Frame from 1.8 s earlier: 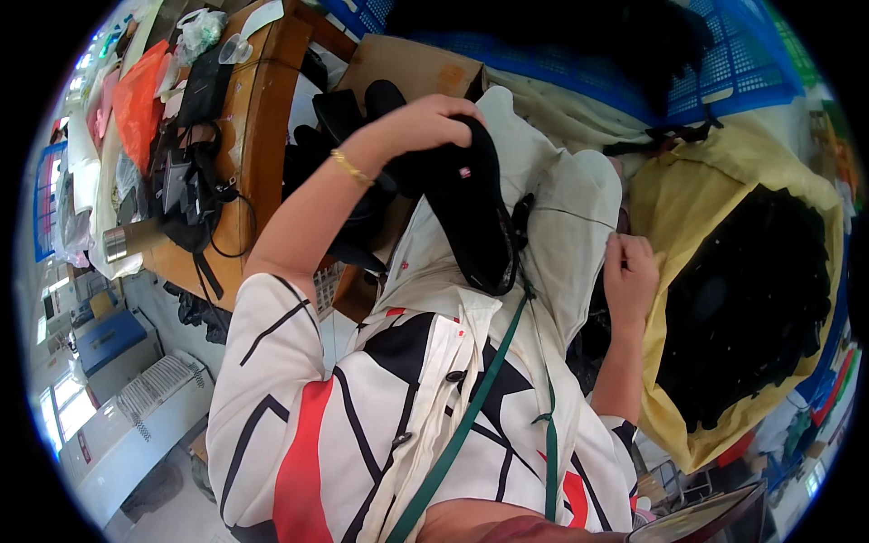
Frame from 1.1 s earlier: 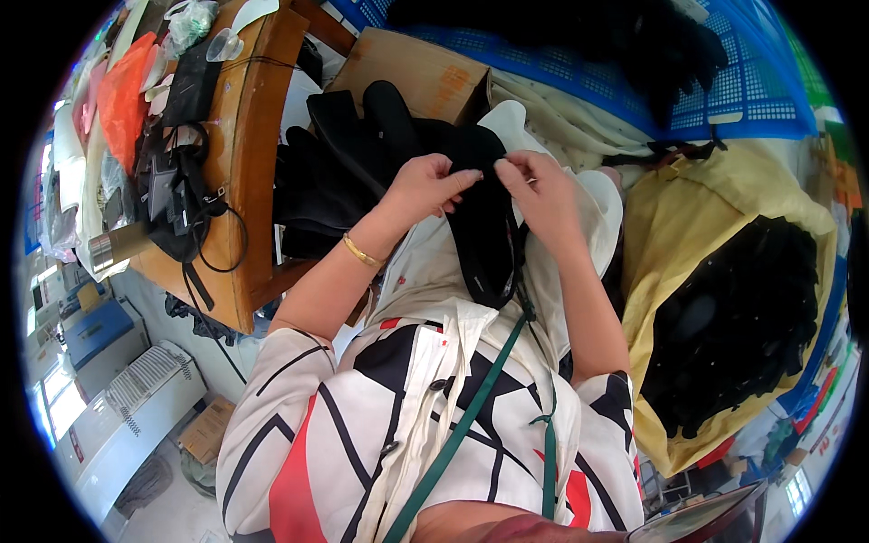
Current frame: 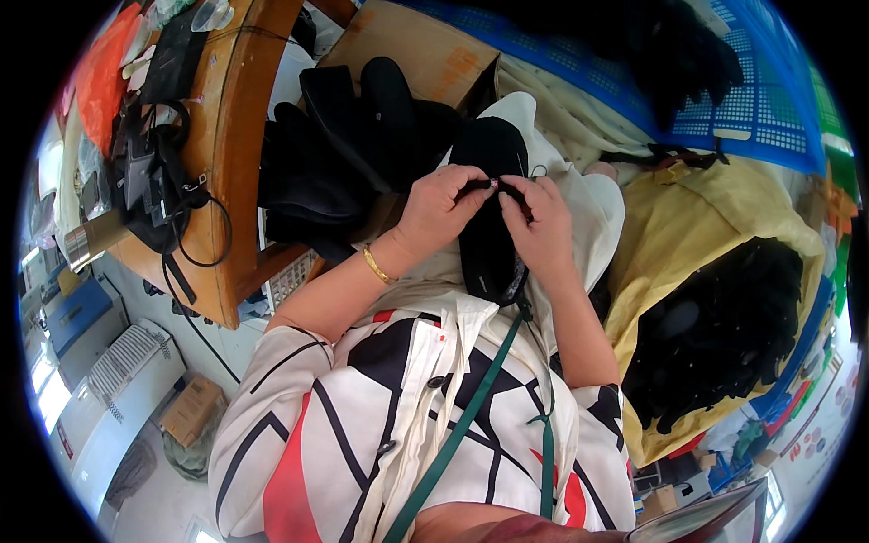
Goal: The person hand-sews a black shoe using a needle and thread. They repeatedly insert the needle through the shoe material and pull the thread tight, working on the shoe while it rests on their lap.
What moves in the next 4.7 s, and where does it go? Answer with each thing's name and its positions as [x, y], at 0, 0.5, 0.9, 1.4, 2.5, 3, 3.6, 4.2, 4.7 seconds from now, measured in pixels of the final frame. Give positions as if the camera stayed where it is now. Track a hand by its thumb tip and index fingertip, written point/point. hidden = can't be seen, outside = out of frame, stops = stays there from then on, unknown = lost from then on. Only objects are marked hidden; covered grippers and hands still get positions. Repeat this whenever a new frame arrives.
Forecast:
sewing needle with black thread: [519, 166] [515, 188] [578, 171] [513, 223] [504, 183] [500, 182] stops
left hand: [488, 192]/[485, 178] [490, 190]/[486, 182] [496, 188]/[495, 165] [491, 189]/[484, 177] [486, 167]/[477, 168] [487, 169]/[485, 167] [487, 166]/[484, 170] [483, 167]/[478, 166] [479, 164]/[482, 164]
right hand: [507, 200]/[508, 182] [502, 209]/[515, 209] [571, 173]/[570, 190] [535, 237]/[523, 255] [509, 200]/[504, 199] [511, 204]/[509, 195] [504, 195]/[507, 192] stops

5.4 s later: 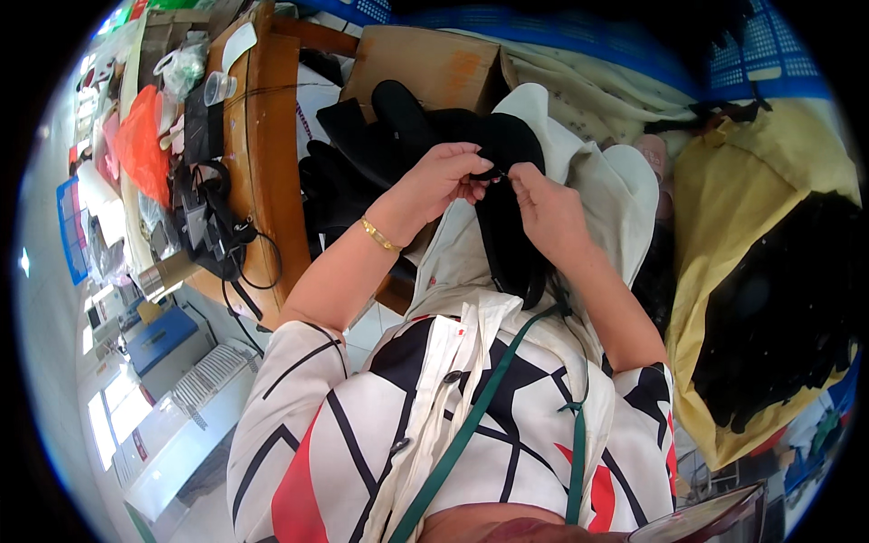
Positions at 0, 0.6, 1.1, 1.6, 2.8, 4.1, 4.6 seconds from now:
black cloth shoe: [506, 210] [508, 211] [512, 217] [514, 209] [513, 214] [510, 275] [501, 271]
sewing needle with black thread: [501, 176] [499, 169] [525, 138] [653, 148] [537, 156] [578, 268] [554, 236]
left hand: [484, 162]/[489, 165] [485, 159]/[491, 167] [488, 152]/[492, 168] [494, 163]/[486, 170] [493, 176]/[498, 149] [558, 257]/[539, 253] [540, 244]/[528, 244]
right hand: [518, 184]/[519, 178] [513, 167]/[518, 169] [535, 125]/[530, 138] [656, 157]/[659, 141] [567, 146]/[549, 166] [581, 294]/[581, 294] [571, 249]/[572, 242]

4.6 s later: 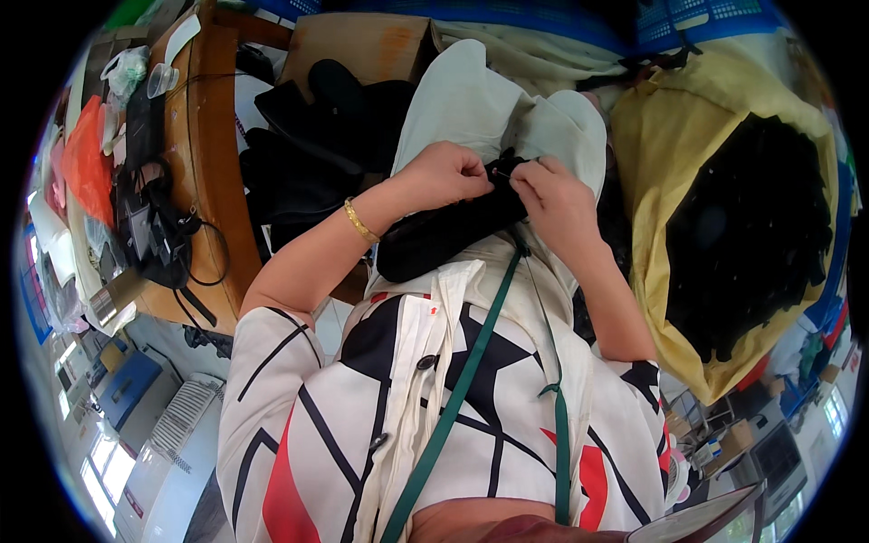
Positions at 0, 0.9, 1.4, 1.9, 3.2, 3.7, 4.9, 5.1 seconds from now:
black cloth shoe: [455, 223] [466, 220] [467, 220] [467, 223] [466, 222] [474, 220] stops
sewing needle with black thread: [504, 175] [629, 207] [664, 231] hidden [627, 178] [673, 199] [548, 199] [548, 199]
left hand: [490, 188]/[478, 191] [474, 173]/[472, 180] [495, 183]/[466, 178] [517, 179]/[493, 166] [493, 180]/[490, 186] [504, 185]/[500, 181] [510, 178]/[502, 180] [512, 179]/[506, 181]
right hand: [523, 184]/[523, 178] [631, 206]/[629, 206] [681, 223]/[676, 222] [687, 447]/[690, 446] [647, 172]/[641, 174] [683, 199]/[679, 199] [527, 236]/[545, 230] [514, 249]/[523, 240]

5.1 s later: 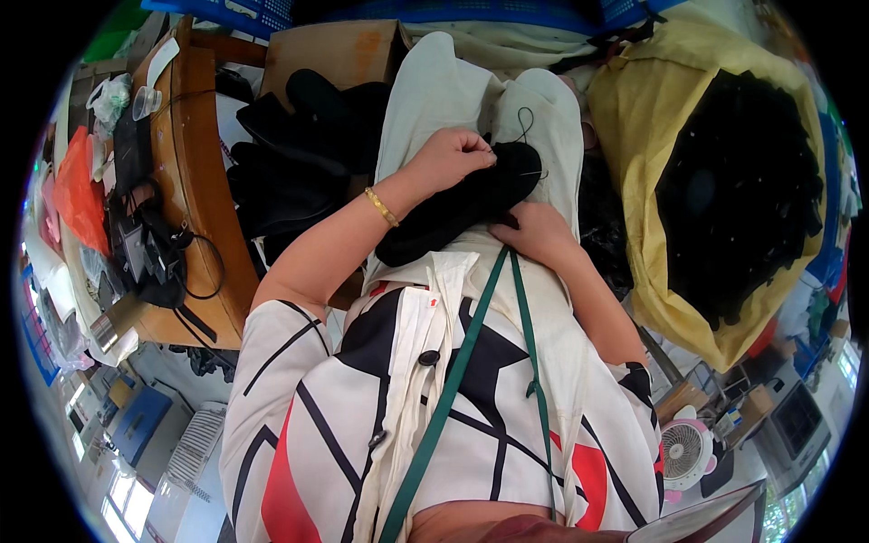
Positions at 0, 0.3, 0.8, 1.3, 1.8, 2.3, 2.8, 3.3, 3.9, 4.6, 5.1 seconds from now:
black cloth shoe: [460, 205] [459, 206] [459, 206] [458, 206] [465, 206] [480, 162] [472, 158] [468, 154] [465, 159] [476, 159] [494, 161]
sewing needle with black thread: [531, 174] [531, 174] [534, 180] [536, 187] [539, 193] [615, 158] [620, 148] [545, 148] [515, 163] hidden hidden
small black thread snips: [506, 221] [543, 229] [508, 174] [502, 182] [521, 222] [521, 222] hidden hidden hidden hidden hidden
right hand: [504, 230]/[512, 221] [536, 232]/[532, 213] [511, 181]/[524, 182] [504, 188]/[514, 178] [549, 198]/[549, 190] [623, 163]/[619, 152] [633, 161]/[628, 154] [554, 165]/[551, 155] [522, 172]/[533, 179] [538, 178]/[534, 189] [540, 191]/[530, 194]

